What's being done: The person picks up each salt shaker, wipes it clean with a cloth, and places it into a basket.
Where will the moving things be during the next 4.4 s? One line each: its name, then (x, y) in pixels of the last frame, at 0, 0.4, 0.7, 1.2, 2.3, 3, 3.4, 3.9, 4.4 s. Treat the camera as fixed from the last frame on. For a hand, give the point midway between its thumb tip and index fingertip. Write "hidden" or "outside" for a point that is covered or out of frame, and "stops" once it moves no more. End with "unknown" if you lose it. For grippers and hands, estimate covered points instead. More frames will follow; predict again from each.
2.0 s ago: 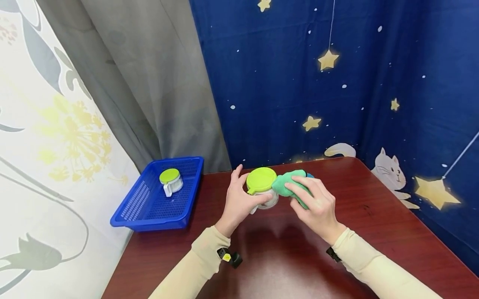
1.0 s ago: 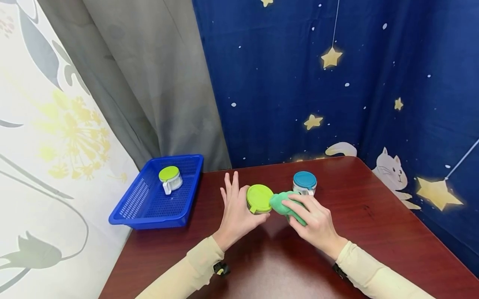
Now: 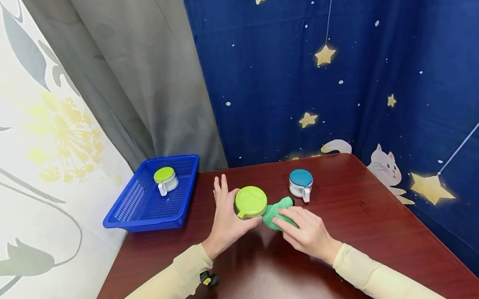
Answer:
salt shaker with lime green lid: (251, 204) (251, 206) (251, 209) (250, 200) (255, 209) (257, 214) (259, 219) (263, 221) (255, 213)
green cloth: (278, 214) (280, 212) (284, 204) (279, 207) (285, 205) (283, 212) (283, 206) stops
left hand: (249, 206) (248, 208) (248, 210) (247, 200) (251, 211) (253, 217) (256, 222) (259, 224) (252, 215)
right hand: (275, 224) (278, 221) (282, 212) (272, 201) (277, 196) (272, 202) (275, 198) (270, 199) (269, 201)

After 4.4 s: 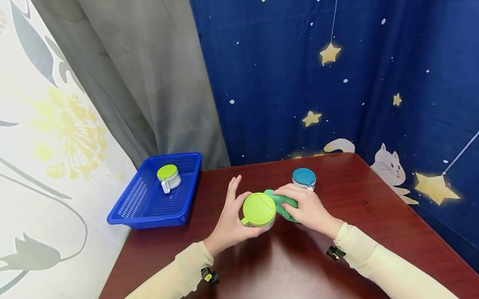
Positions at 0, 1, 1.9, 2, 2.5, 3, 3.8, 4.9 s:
salt shaker with lime green lid: (259, 212) (254, 199) (257, 200) (257, 201) (254, 199) (256, 202) (254, 199) (253, 203)
green cloth: (283, 204) (273, 191) (282, 184) (279, 186) (272, 195) (284, 182) (266, 198) (267, 196)
left hand: (256, 213) (253, 200) (253, 202) (253, 202) (255, 202) (252, 204) (257, 207) (255, 209)
right hand: (273, 200) (269, 203) (271, 197) (269, 199) (263, 209) (273, 195) (257, 214) (257, 210)

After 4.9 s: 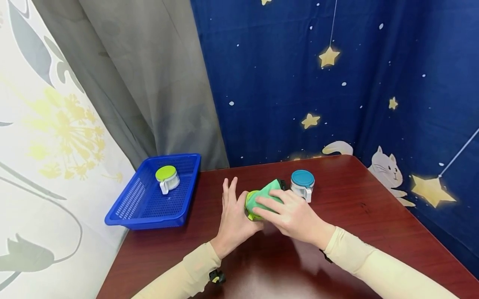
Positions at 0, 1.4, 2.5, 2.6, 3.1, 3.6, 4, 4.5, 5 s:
salt shaker with lime green lid: (252, 204) (251, 203) (202, 164) (196, 162) (178, 170) (179, 179) (180, 182) stops
green cloth: (266, 198) (268, 192) (283, 194) (285, 194) stops
left hand: (255, 210) (250, 205) (196, 160) (189, 158) (173, 166) (177, 179) (175, 183) (173, 185) (174, 176)
right hand: (257, 211) (261, 204) (279, 203) (281, 203) (285, 205) (286, 207) (286, 205) stops

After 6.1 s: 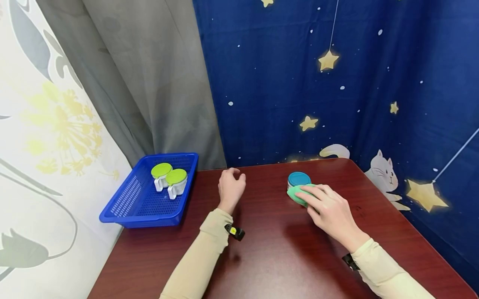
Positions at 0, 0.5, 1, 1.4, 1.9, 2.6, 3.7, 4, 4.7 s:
salt shaker with teal lid: (299, 183) (299, 183) (299, 183) (301, 185) (297, 193) (295, 199) (263, 192) (255, 192) (247, 186)
green cloth: (300, 195) (312, 192) (328, 193) (331, 197) (324, 200) (313, 206) (280, 194) (272, 192) (266, 210)
left hand: (237, 173) (275, 185) (303, 194) (301, 198) (295, 203) (289, 208) (257, 200) (249, 201) (239, 196)
right hand: (299, 199) (311, 195) (327, 196) (329, 199) (323, 199) (311, 203) (276, 195) (264, 195) (259, 213)

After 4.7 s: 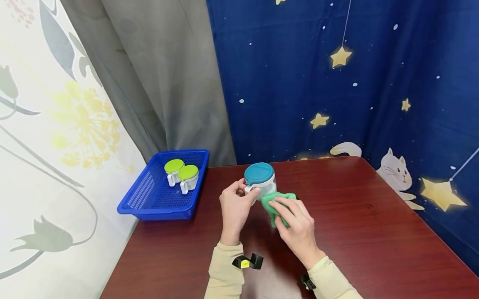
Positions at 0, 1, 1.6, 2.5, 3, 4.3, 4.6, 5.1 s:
salt shaker with teal lid: (260, 180) (259, 184) (259, 184) (263, 189) (265, 191) (261, 192) (265, 195) (270, 202)
green cloth: (277, 205) (278, 190) (281, 206) (291, 191) (292, 196) (283, 204) (289, 196) (290, 183)
left hand: (250, 191) (248, 193) (246, 193) (247, 197) (249, 199) (244, 200) (248, 203) (252, 210)
right hand: (270, 208) (272, 194) (276, 204) (284, 191) (285, 194) (279, 195) (286, 194) (289, 187)

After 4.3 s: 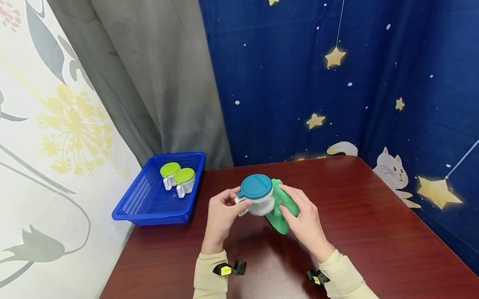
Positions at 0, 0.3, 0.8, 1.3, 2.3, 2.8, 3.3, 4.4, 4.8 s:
salt shaker with teal lid: (257, 194) (262, 197) (267, 205) (266, 203) (268, 197) (277, 196) (278, 195) (274, 205) (271, 201)
green cloth: (281, 206) (286, 198) (287, 185) (284, 188) (289, 192) (291, 185) (290, 177) (278, 179) (280, 176)
left hand: (241, 203) (244, 206) (249, 212) (247, 212) (252, 208) (264, 207) (262, 210) (256, 219) (253, 214)
right hand: (276, 197) (283, 195) (285, 189) (278, 195) (283, 192) (285, 189) (291, 181) (279, 191) (283, 183)

